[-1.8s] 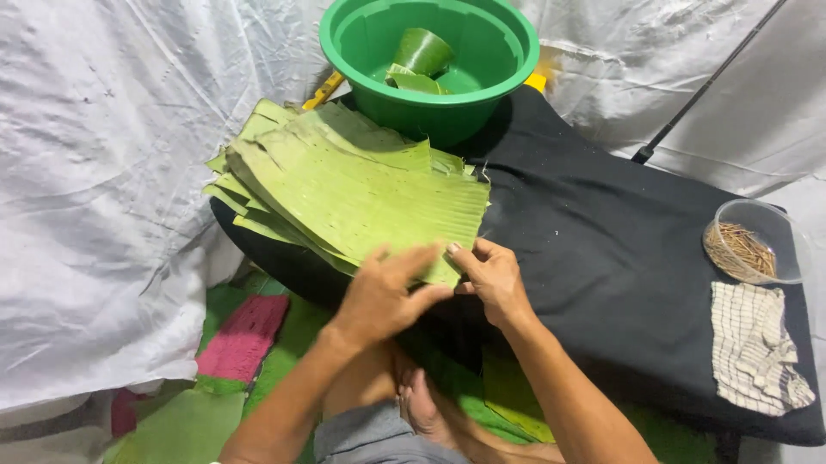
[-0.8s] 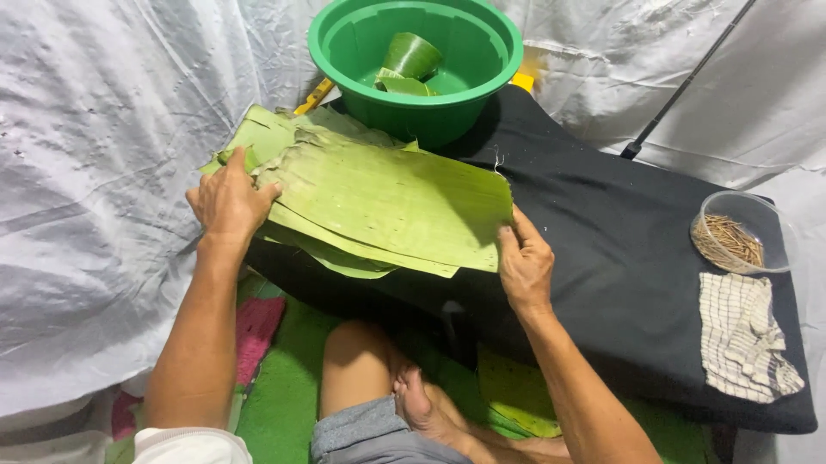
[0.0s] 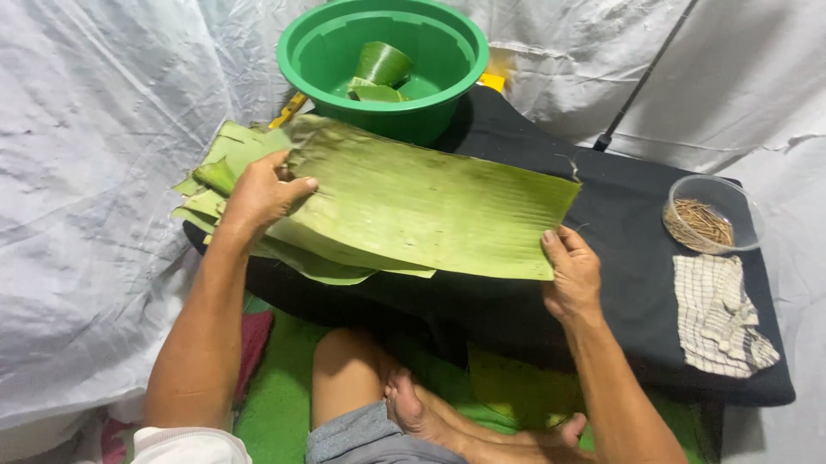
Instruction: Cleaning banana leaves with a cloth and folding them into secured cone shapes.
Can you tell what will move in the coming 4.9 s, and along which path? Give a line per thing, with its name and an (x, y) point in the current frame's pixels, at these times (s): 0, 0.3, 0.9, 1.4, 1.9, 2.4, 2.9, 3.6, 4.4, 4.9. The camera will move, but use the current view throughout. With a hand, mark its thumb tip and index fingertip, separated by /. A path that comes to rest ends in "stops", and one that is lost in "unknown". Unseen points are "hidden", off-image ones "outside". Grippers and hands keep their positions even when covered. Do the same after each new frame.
banana leaf piece with a split end: (426, 206) (513, 230) (561, 271) (574, 278) (558, 276) (583, 285) (592, 290) (563, 276) (596, 287) (585, 287)
white checked cloth: (719, 316) (719, 316) (709, 311) (717, 323) (695, 310) (517, 253) (595, 274) (692, 279) (615, 276) (610, 278)
wide pale banana leaf sheet: (338, 253) (338, 253) (338, 253) (338, 253) (338, 253) (338, 253) (338, 253) (338, 253) (343, 206) (312, 204)
left hand: (319, 188)/(302, 158) (409, 201)/(403, 145) (470, 251)/(478, 235) (482, 249)/(490, 229) (477, 261)/(480, 241) (474, 264)/(479, 254) (478, 270)/(479, 256) (487, 260)/(482, 245) (476, 219)/(486, 200) (482, 251)/(490, 220)
right hand: (550, 232)/(550, 224) (624, 260)/(632, 256) (679, 308)/(710, 292) (726, 322)/(726, 301) (725, 310)/(723, 284) (487, 244)/(487, 230) (544, 269)/(552, 249) (664, 258)/(674, 250) (573, 279)/(591, 263) (576, 279)/(578, 262)

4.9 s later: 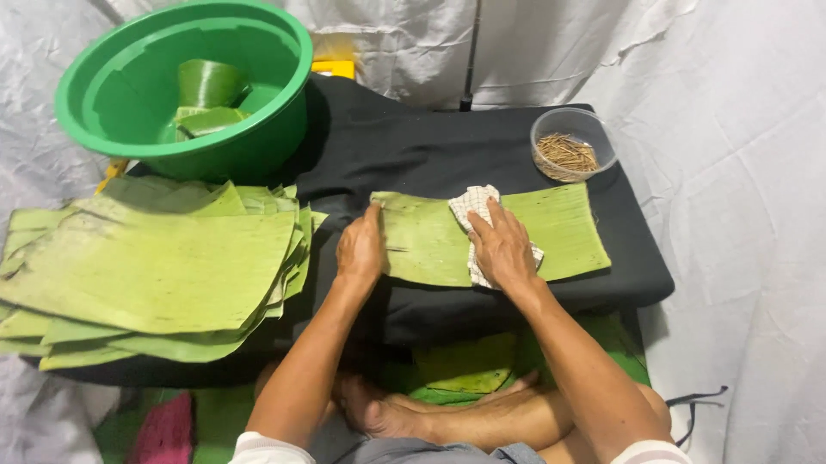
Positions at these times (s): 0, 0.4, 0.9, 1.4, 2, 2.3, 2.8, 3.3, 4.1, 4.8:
banana leaf piece with a split end: (484, 237) (481, 239) (497, 231) (485, 235) (473, 243) (465, 217) (470, 215) (474, 217) (477, 245) (477, 243)
white checked cloth: (487, 232) (568, 230) (472, 235) (618, 237) (630, 244) (630, 244) (630, 244) (634, 239) (413, 232) (416, 229)
left hand: (381, 236)/(379, 203) (376, 234)/(373, 193) (377, 216)/(376, 184) (381, 219)/(380, 198) (383, 227)/(381, 188) (363, 193)/(367, 187) (370, 245)/(373, 244) (365, 251)/(383, 234) (367, 271)/(388, 254) (384, 275)/(388, 256)
right hand: (473, 233)/(471, 216) (562, 222)/(558, 206) (449, 231)/(451, 215) (617, 225)/(616, 213) (552, 212)/(530, 191) (563, 183)/(551, 174) (552, 253)/(545, 252) (642, 241)/(652, 219) (406, 237)/(405, 210) (413, 219)/(409, 198)

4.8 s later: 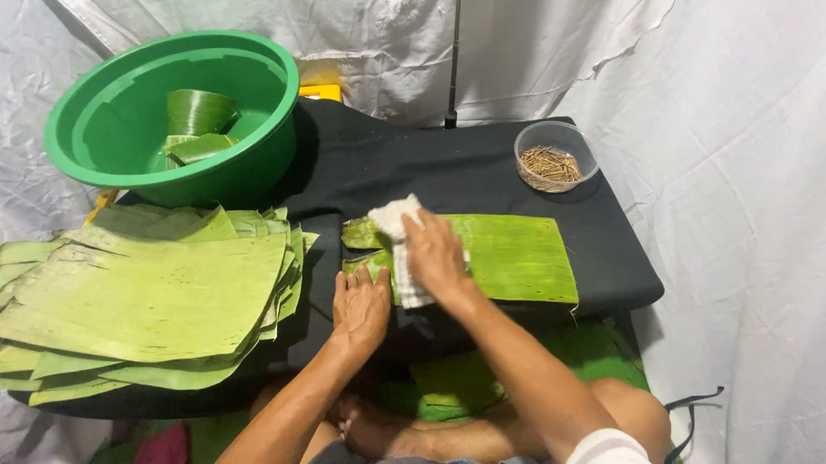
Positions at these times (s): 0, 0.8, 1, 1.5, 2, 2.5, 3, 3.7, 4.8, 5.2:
banana leaf piece with a split end: (472, 258) (475, 253) (471, 253) (462, 255) (474, 253) (466, 254) (466, 254) (485, 165) (444, 274) (446, 275)
white checked cloth: (408, 249) (434, 247) (416, 258) (551, 235) (463, 257) (600, 238) (616, 250) stops
left hand: (381, 294)/(384, 275) (383, 293)/(390, 270) (384, 275)/(376, 255) (387, 274)/(379, 250) (386, 276)/(378, 252) (385, 275)/(379, 251) (392, 265)/(390, 217) (374, 185)/(392, 169) (377, 300)/(375, 274) (386, 291)/(382, 254)
right hand: (407, 238)/(402, 217) (434, 232)/(428, 218) (394, 267)/(399, 241) (544, 225)/(537, 215) (433, 263)/(441, 238) (596, 236)/(588, 221) (539, 237)/(527, 204) (607, 155)/(600, 149) (512, 251)/(530, 235) (504, 243)/(529, 225)

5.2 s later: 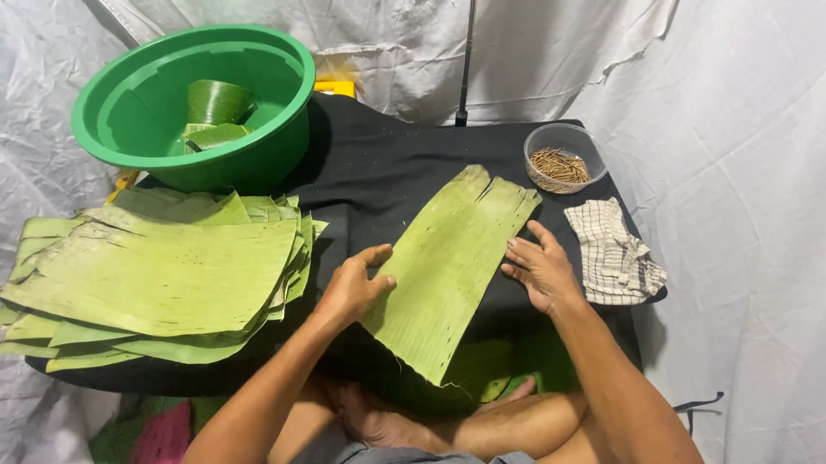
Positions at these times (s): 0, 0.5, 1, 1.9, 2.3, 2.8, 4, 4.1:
banana leaf piece with a split end: (450, 271) (421, 257) (446, 263) (470, 253) (460, 258) (466, 262) stops
left hand: (391, 283)/(389, 247) (366, 264)/(389, 233) (370, 237)/(393, 219) (441, 246)/(445, 231) (440, 211)/(436, 192) (449, 228)/(462, 226) (422, 240)/(437, 224) (421, 239)/(436, 226)
right hand: (509, 242)/(534, 225) (543, 214)/(553, 193) (546, 246)/(548, 233) (560, 234)/(543, 220) (539, 280)/(516, 270) (524, 313)/(497, 296) (532, 298)/(537, 291) (540, 294)/(545, 287)

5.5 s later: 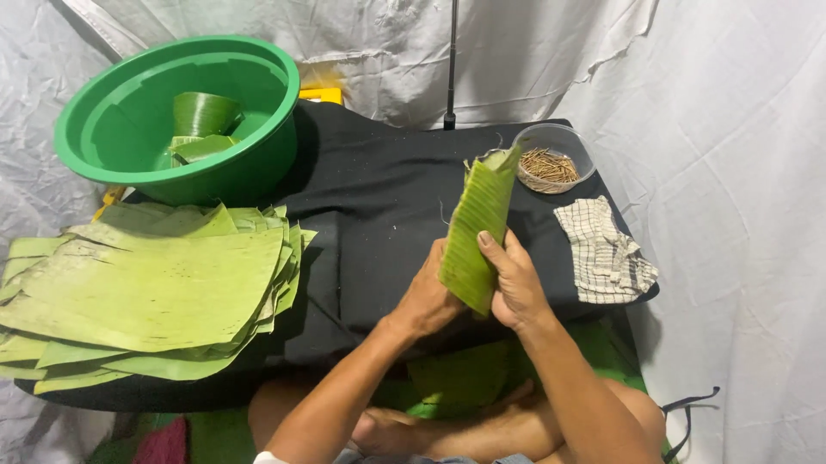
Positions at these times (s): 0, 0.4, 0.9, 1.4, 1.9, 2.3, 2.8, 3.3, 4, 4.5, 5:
banana leaf piece with a split end: (478, 232) (473, 245) (463, 250) (450, 239) (457, 236) (464, 241) (467, 231) (472, 224) (474, 221) (467, 215) (459, 228)
small wooden toothpick: hidden hidden hidden hidden hidden hidden hidden hidden hidden (505, 200) (465, 247)
left hand: (458, 260)/(461, 235) (457, 245)/(439, 177) (452, 250)/(441, 192) (446, 243)/(438, 203) (433, 252)/(440, 192) (432, 248)/(461, 196) (463, 240)/(456, 178) (460, 225)/(444, 175) (463, 221)/(440, 178) (462, 220)/(431, 174) (446, 241)/(409, 193)
right hand: (484, 236)/(485, 216) (499, 255)/(479, 260) (463, 278)/(479, 216) (452, 277)/(473, 220) (466, 284)/(482, 216) (463, 286)/(478, 217) (484, 270)/(475, 196) (568, 167)/(565, 162) (555, 169)/(553, 167) (512, 208)/(506, 200) (469, 257)/(471, 253)

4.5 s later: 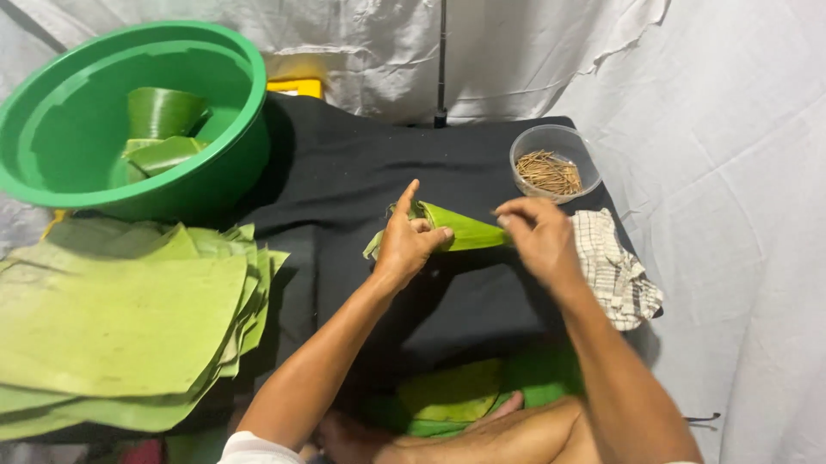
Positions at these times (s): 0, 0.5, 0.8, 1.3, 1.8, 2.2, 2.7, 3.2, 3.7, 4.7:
banana leaf piece with a split end: (454, 229) (445, 248) (444, 255) (440, 253) (448, 256) (446, 259) (445, 263) (406, 266) (279, 197) (163, 144)
small wooden toothpick: (497, 214) (451, 268) (450, 277) (439, 279) (439, 280) (437, 282) (434, 281) hidden hidden hidden
left hand: (449, 236)/(415, 183) (430, 262)/(389, 208) (440, 274)/(409, 224) (420, 266)/(381, 229) (421, 270)/(390, 233) (421, 271)/(395, 237) (424, 277)/(397, 233) (409, 286)/(396, 206) (307, 238)/(315, 175) (191, 180)/(156, 105)
right hand: (504, 223)/(498, 215) (456, 280)/(458, 275) (457, 283)/(457, 282) (445, 285)/(444, 273) (447, 285)/(459, 281) (443, 287)/(461, 286) (443, 283)/(468, 287) (445, 292)/(477, 253) (440, 288)/(445, 259) (284, 205)/(270, 165)

